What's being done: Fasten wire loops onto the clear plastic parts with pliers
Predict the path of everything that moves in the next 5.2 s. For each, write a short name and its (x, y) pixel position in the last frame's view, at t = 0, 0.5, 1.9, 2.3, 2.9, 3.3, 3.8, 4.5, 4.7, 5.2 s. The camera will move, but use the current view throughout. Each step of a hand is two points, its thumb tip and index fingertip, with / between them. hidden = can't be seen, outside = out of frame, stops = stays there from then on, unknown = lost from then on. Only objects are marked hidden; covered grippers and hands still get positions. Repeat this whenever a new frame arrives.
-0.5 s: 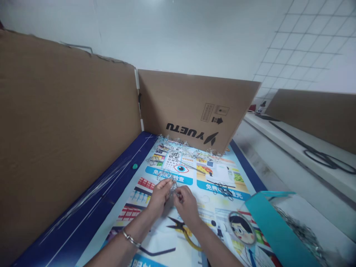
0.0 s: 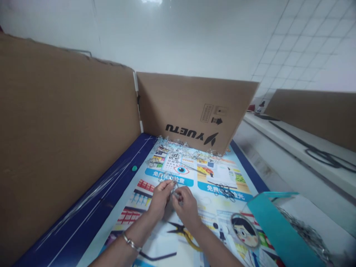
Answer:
thin black wire piece: hidden hidden hidden hidden hidden hidden hidden (207, 185) (174, 199) (169, 202)
left hand: (175, 182)/(175, 183) (174, 180)/(172, 180) (172, 185)/(172, 189) (172, 191)/(173, 187) (153, 193)/(155, 190) (156, 181)/(158, 181) (155, 181)/(156, 179) (155, 186)/(158, 184) (166, 199)/(171, 195) (165, 201)/(167, 205)
right hand: (176, 195)/(175, 194) (176, 195)/(176, 191) (174, 190)/(176, 188) (174, 192)/(175, 188) (184, 186)/(184, 182) (211, 192)/(212, 198) (223, 194)/(225, 196) (210, 192)/(208, 194) (178, 200)/(178, 203) (171, 205)/(170, 207)

